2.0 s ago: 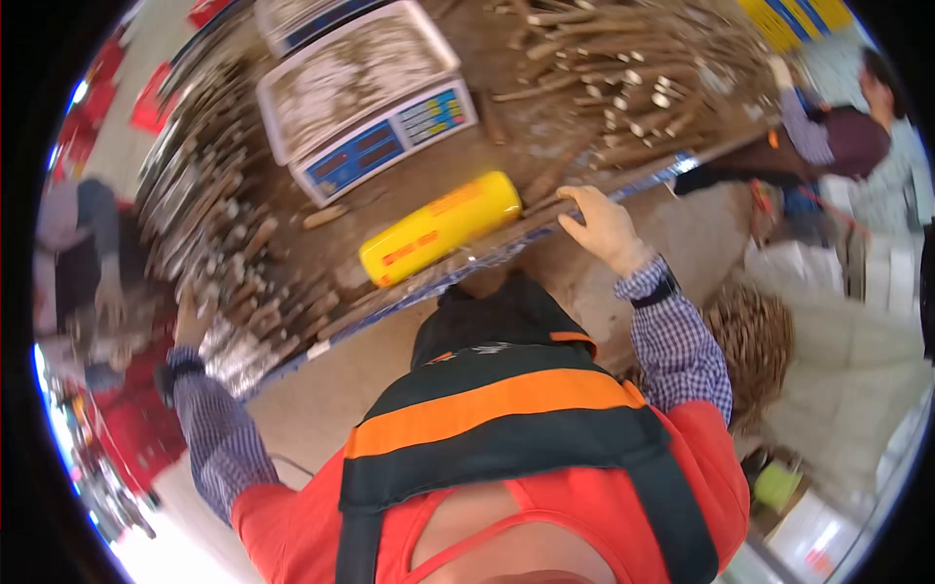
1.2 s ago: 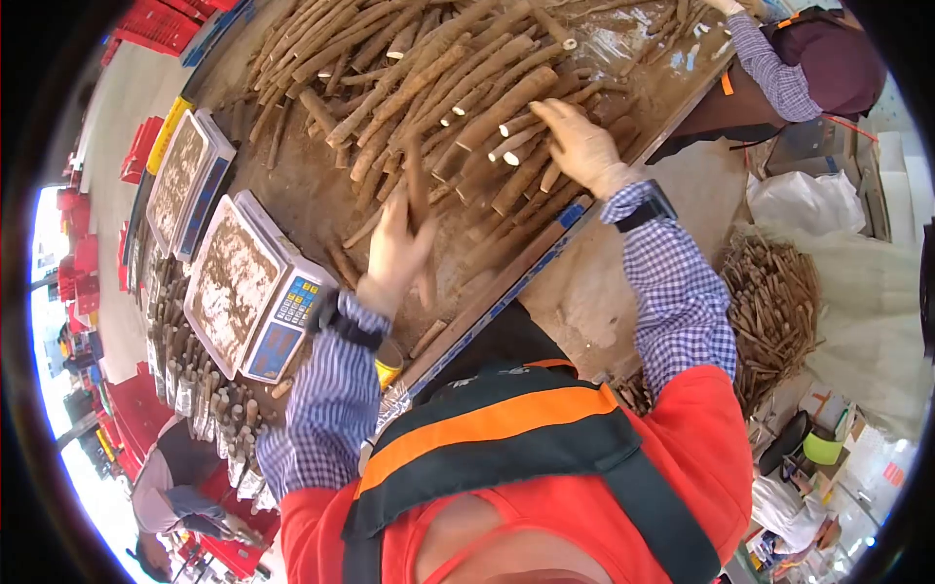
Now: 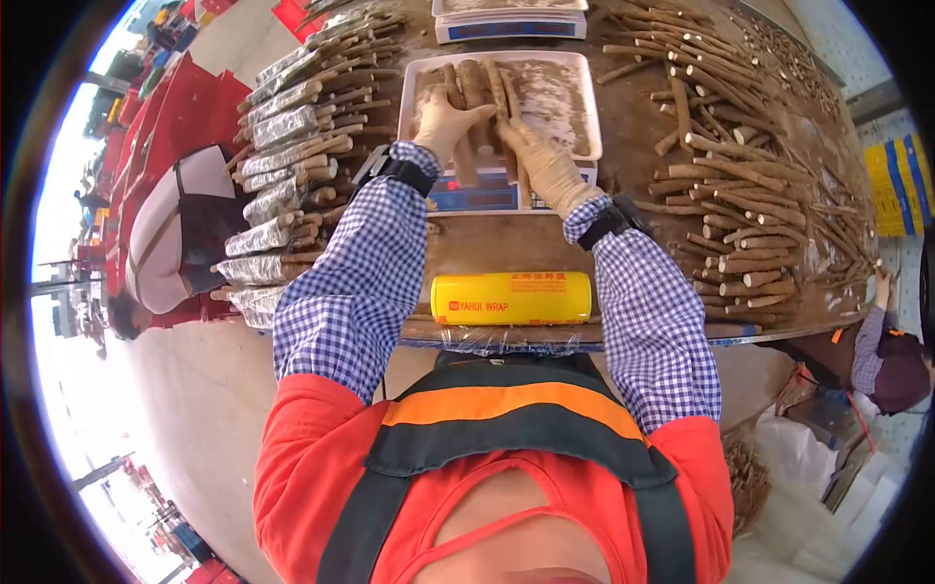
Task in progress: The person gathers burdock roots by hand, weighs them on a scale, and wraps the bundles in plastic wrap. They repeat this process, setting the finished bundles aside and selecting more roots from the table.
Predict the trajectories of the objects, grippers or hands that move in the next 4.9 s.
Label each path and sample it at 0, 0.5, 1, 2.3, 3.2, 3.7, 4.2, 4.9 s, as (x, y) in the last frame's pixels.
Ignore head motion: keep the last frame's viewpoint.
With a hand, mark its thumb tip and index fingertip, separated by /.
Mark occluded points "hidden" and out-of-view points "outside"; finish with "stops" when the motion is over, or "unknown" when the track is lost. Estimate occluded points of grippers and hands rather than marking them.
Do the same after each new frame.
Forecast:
bunch of burdock roots: (482, 120) (483, 124) (483, 124) (483, 124) (483, 124) (482, 121) (494, 134) (599, 314)
short burdock root piece: (602, 217) (602, 217) (607, 208) (615, 150) (526, 122) hidden hidden hidden
left hand: (490, 110)/(465, 105) (377, 68)/(387, 73) (422, 104)/(422, 106) (402, 104)/(409, 102) (403, 108)/(407, 106) (461, 93)/(456, 97) (499, 113)/(504, 108) (512, 308)/(492, 273)
right hand: (524, 153)/(506, 137) (591, 184)/(600, 156) (601, 219)/(624, 211) (620, 158)/(631, 153) (568, 112)/(592, 111) (498, 128)/(527, 110) (497, 156)/(497, 144) (606, 336)/(586, 304)

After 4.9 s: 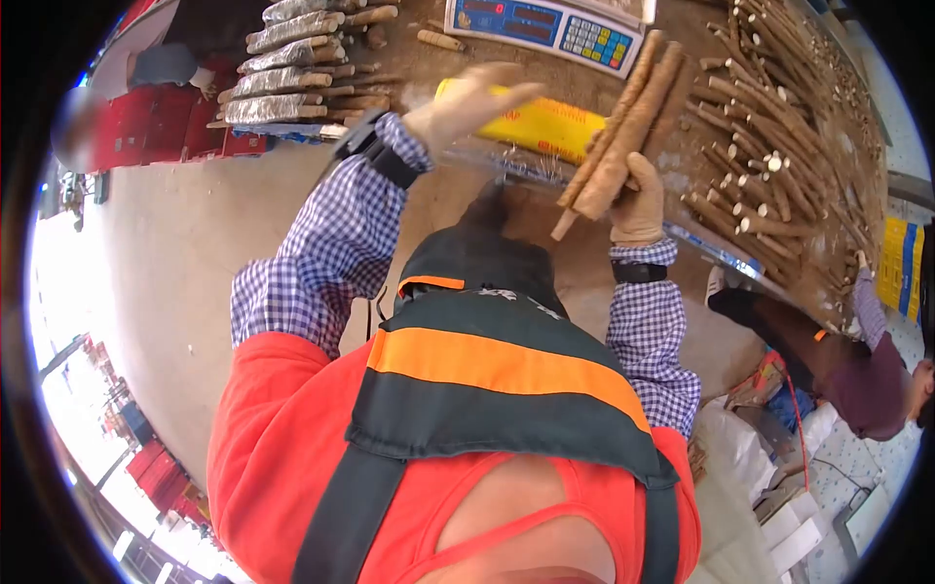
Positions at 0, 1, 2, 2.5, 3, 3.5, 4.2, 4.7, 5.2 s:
bunch of burdock roots: (625, 134) (487, 234) (466, 241) (486, 229) (470, 213) (488, 210) (299, 11) hidden hidden
bunch of burdock roots: hidden hidden hidden hidden hidden hidden hidden (784, 223) (807, 211)
left hand: (532, 95)/(516, 69) (477, 255)/(481, 213) (447, 276)/(436, 251) (472, 252)/(486, 215) (495, 187)/(520, 165) (486, 236)/(527, 193) (290, 40)/outside (784, 198)/(812, 186) (792, 185)/(781, 186)
right hand: (630, 156)/(610, 129) (493, 267)/(480, 244) (478, 238)/(491, 203) (488, 258)/(500, 224) (495, 231)/(497, 210) (481, 233)/(487, 198) (649, 202)/(656, 202) (792, 211)/(810, 248) (800, 207)/(800, 205)

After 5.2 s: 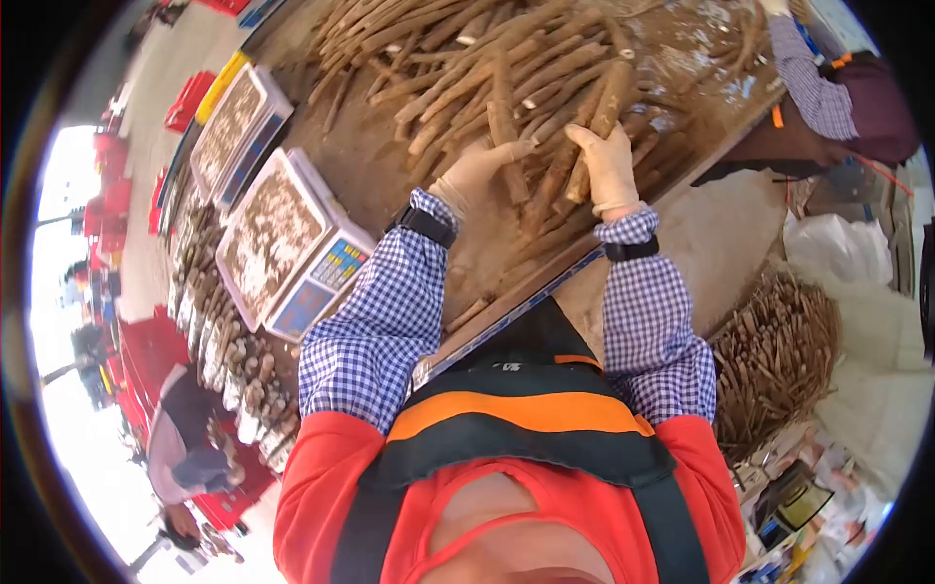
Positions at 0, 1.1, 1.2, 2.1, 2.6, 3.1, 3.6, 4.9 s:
bunch of burdock roots: (573, 134) (241, 279) (241, 279) (252, 255) (240, 321) (316, 384) (391, 392) (436, 441)
left hand: (526, 148)/(532, 150) (195, 301)/(210, 283) (196, 301)/(212, 286) (250, 239)/(261, 233) (257, 295)/(276, 278) (329, 359)/(333, 329) (361, 395)/(351, 401) (444, 444)/(424, 426)
right hand: (573, 128)/(576, 119) (353, 227)/(368, 206) (385, 242)/(400, 214) (264, 225)/(283, 210) (262, 260)/(273, 244) (342, 399)/(324, 337) (404, 391)/(387, 350) (457, 443)/(454, 419)

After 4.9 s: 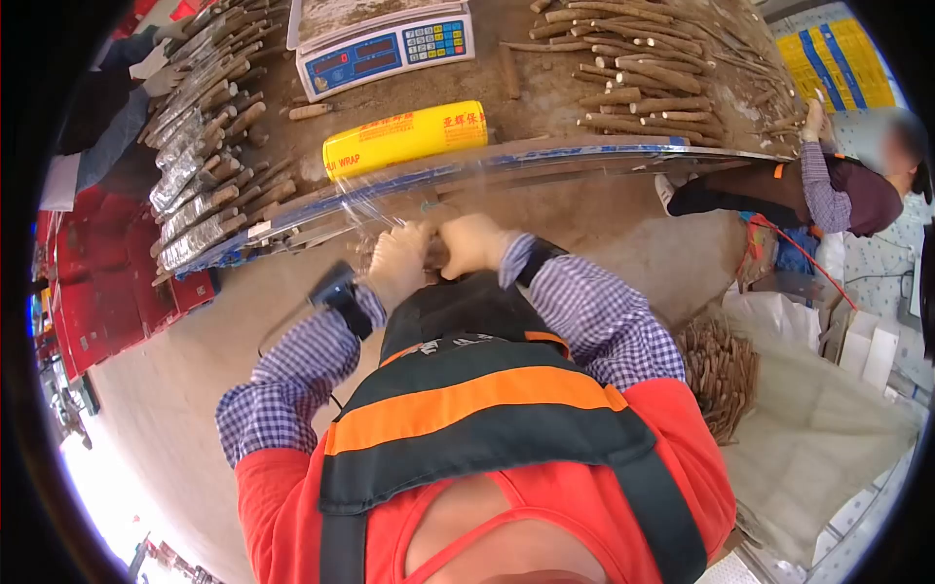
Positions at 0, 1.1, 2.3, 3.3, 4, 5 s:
bunch of burdock roots: (435, 251) (435, 243) (260, 146) hidden hidden hidden
bunch of long burdock roots: hidden hidden hidden hidden (648, 14) (624, 4)
left hand: (434, 267)/(424, 232) (435, 257)/(433, 221) (257, 157)/(265, 113) (628, 37)/(621, 28) (664, 24)/(656, 19) outside
right hand: (450, 273)/(455, 247) (454, 269)/(453, 234) (466, 133)/(462, 85) (662, 80)/(660, 80) (680, 27)/(685, 28) (726, 1)/(714, 6)

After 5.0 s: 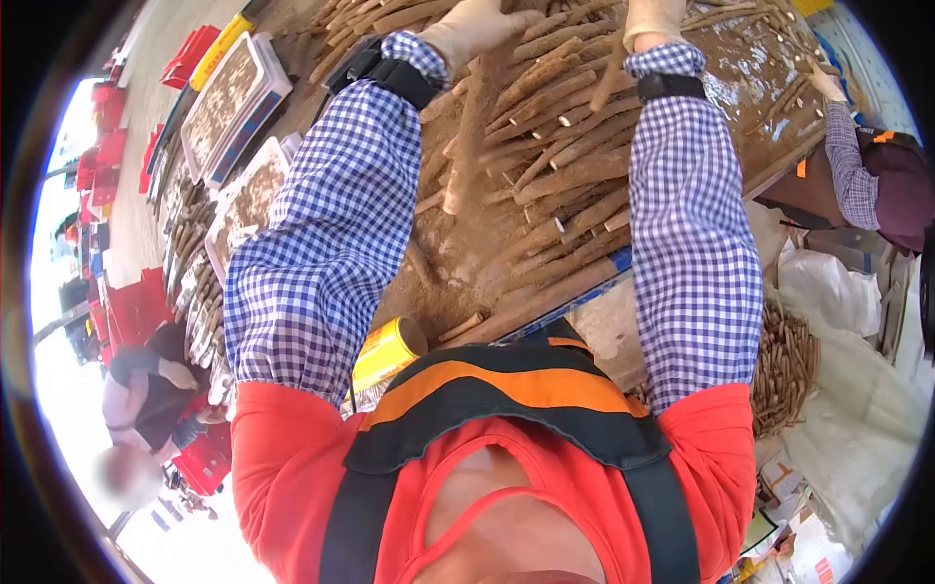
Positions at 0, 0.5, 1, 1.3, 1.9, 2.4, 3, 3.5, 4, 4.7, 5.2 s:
bunch of long burdock roots: (479, 95) (367, 182) (236, 252) (242, 258) (253, 279) (253, 279) (258, 244) (255, 258) (255, 258) (252, 249) (268, 330)
short burdock root piece: (421, 266) (421, 266) (421, 266) (421, 266) (421, 266) (421, 266) (406, 239) (280, 224) (282, 241) (269, 221) hidden
left hand: (542, 16)/(524, 10) (332, 87)/(363, 87) (233, 226)/(227, 219) (214, 222)/(204, 208) (194, 322)/(200, 299) (217, 257)/(204, 230) (259, 209)/(237, 196) (228, 244)/(234, 225) (225, 254)/(233, 227) (258, 223)/(258, 214) (251, 309)/(261, 280)
right hand: outside (451, 76)/(435, 74) (360, 200)/(355, 205) (311, 211)/(305, 223) (311, 222)/(317, 205) (409, 265)/(408, 255) (413, 252)/(429, 231) (276, 228)/(299, 189) (324, 245)/(335, 220) (274, 234)/(294, 215) (261, 313)/(270, 282)

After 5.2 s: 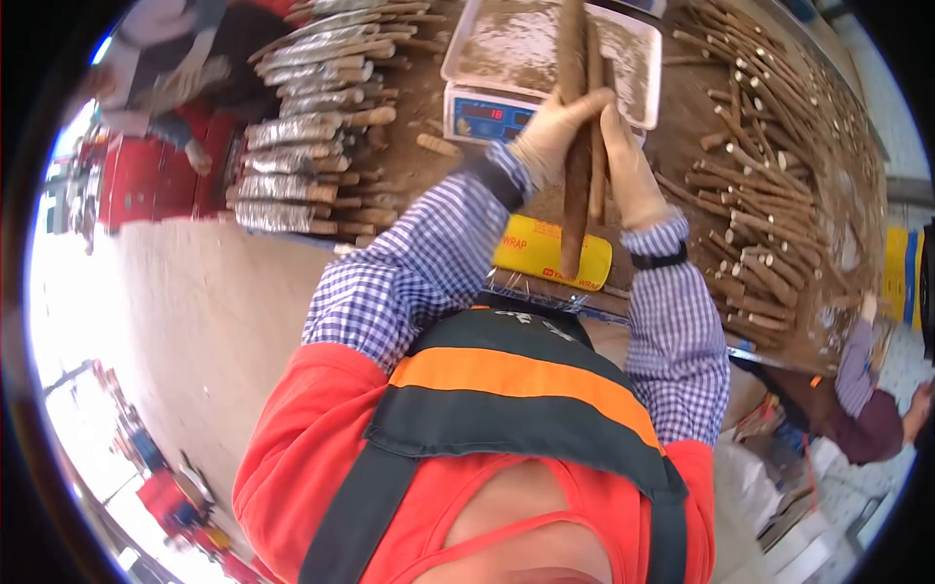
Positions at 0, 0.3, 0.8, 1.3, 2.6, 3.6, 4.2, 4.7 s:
bunch of long burdock roots: (581, 128) (628, 221) (612, 252) (487, 337) (516, 362) (525, 349) (500, 371) (419, 223)
left hand: (610, 98)/(605, 91) (640, 209)/(643, 195) (505, 254)/(486, 248) (487, 355)/(487, 338) (499, 370)/(506, 343) (516, 358)/(531, 323) (517, 311)/(537, 285) (387, 230)/(394, 188)
right hand: (593, 110)/(591, 100) (609, 256)/(632, 213) (632, 310)/(661, 267) (491, 336)/(495, 313) (508, 390)/(523, 364) (525, 360)/(538, 336) (516, 399)/(519, 377) (614, 339)/(649, 316)

